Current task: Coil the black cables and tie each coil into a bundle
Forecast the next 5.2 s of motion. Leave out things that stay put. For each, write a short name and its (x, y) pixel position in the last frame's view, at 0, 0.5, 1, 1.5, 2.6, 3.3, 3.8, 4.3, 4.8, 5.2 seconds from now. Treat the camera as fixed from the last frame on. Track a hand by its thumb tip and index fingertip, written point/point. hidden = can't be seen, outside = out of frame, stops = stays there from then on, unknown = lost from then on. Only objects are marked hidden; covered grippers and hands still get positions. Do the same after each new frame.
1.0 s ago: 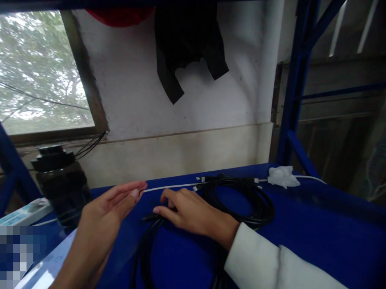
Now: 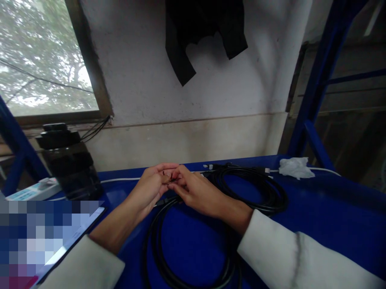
coiled black cable: (190, 242) (193, 242) (193, 245) (192, 244) (191, 243) (189, 242) (189, 241) (189, 240) (188, 236) (187, 235)
small black twist tie: (167, 176) (166, 175) (161, 174) (169, 174) hidden hidden hidden (177, 172) (180, 173) (180, 169)
left hand: (177, 177)/(179, 167) (174, 178)/(178, 167) (163, 173)/(165, 162) (167, 172)/(174, 169) (175, 168)/(178, 181) (177, 174)/(180, 178) (178, 173)/(179, 179) (179, 173)/(176, 185) (184, 178)/(183, 183) (183, 171)/(184, 173)
right hand: (173, 188)/(169, 175) (172, 187)/(172, 185) (170, 187)/(175, 186) (172, 185)/(172, 184) (176, 177)/(178, 181) (176, 176)/(178, 179) (176, 174)/(179, 177) (180, 171)/(181, 179) (181, 170)/(182, 177) (182, 173)/(177, 169)

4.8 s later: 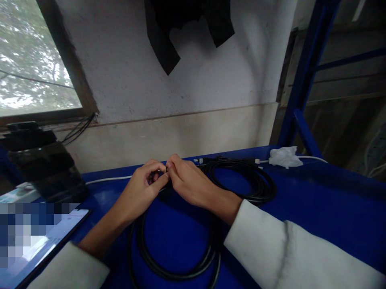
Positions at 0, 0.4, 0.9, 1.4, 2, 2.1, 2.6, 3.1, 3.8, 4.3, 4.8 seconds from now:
small black twist tie: (166, 169) (166, 165) (165, 168) (167, 173) (167, 176) (166, 177) (166, 177) (165, 177) (164, 177) (165, 179) (165, 180)
left hand: (171, 174)/(170, 179) (169, 167)/(171, 169) (167, 168)/(166, 163) (172, 179)/(169, 175) (170, 185)/(166, 186) (170, 186)/(166, 186) (170, 187)/(165, 181) (167, 190)/(166, 191) (167, 191)/(167, 191) (164, 191)/(163, 192) (163, 191)/(162, 193)
right hand: (168, 166)/(170, 173) (169, 169)/(164, 166) (168, 168)/(168, 171) (171, 172)/(167, 174) (171, 177)/(166, 178) (172, 177)/(166, 179) (170, 177)/(164, 178) (168, 177)/(163, 178) (168, 178)/(163, 178) (169, 180)/(165, 180) (170, 182)/(166, 184)

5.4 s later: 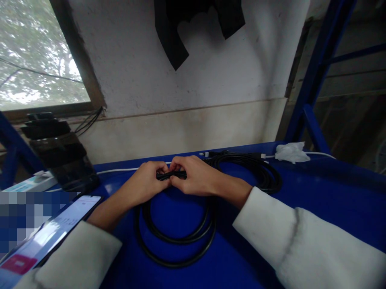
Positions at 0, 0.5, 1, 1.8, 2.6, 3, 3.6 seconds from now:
left hand: (170, 180)/(169, 181) (171, 178)/(169, 179) (169, 178)/(169, 177) (166, 178)/(168, 176) (172, 170)/(171, 174) (178, 167)/(172, 178) (177, 169)/(173, 180)
right hand: (173, 178)/(168, 174) (173, 176)/(171, 175) (174, 177)/(170, 177) (173, 177)/(167, 178) (175, 176)/(170, 176) (176, 176)/(173, 177) (177, 176)/(175, 178)

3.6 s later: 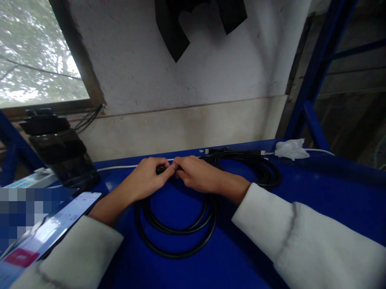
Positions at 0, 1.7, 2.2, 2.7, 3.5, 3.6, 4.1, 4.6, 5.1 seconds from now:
left hand: (177, 166)/(173, 177) (172, 161)/(172, 170) (173, 162)/(174, 166) (174, 161)/(175, 165) (172, 164)/(172, 161) (172, 164)/(171, 161) (171, 165)/(171, 161) (174, 167)/(173, 165) (174, 167)/(173, 161)
right hand: (177, 173)/(175, 175) (170, 169)/(168, 167) (170, 170)/(167, 165) (171, 171)/(170, 166) (172, 170)/(168, 164) (172, 171)/(168, 164) (170, 173)/(168, 165) (172, 174)/(171, 170) (173, 172)/(173, 171)

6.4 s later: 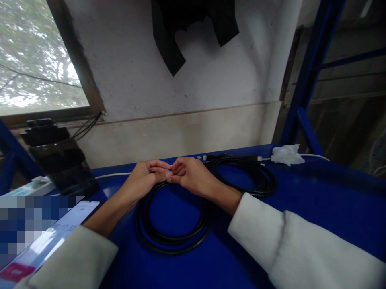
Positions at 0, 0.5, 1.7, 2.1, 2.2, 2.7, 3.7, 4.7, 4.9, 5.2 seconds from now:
right hand: (169, 181)/(170, 176) (172, 177)/(170, 173) (168, 182)/(168, 179) (170, 182)/(170, 177) (170, 181)/(170, 178) (167, 179)/(169, 177) (173, 174)/(171, 176) (167, 178)/(167, 177) (169, 180)/(167, 177) (171, 181)/(167, 178)

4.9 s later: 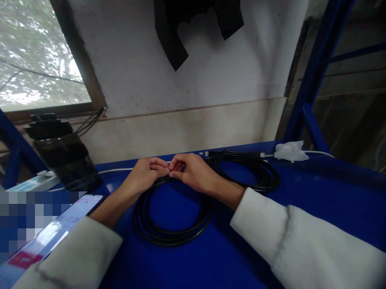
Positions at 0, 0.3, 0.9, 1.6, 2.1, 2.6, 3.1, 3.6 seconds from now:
left hand: (172, 173)/(169, 169) (170, 172)/(168, 169) (170, 163)/(167, 168) (176, 175)/(173, 170) (174, 171)/(172, 169) (171, 169)/(169, 172) (169, 172)/(169, 175) (169, 168)/(166, 179)
right hand: (171, 175)/(168, 172) (173, 176)/(168, 173) (172, 175)/(165, 175) (173, 175)/(171, 172) (171, 174)/(172, 173) (173, 176)/(174, 176) (168, 183)/(171, 179) (172, 179)/(170, 177)

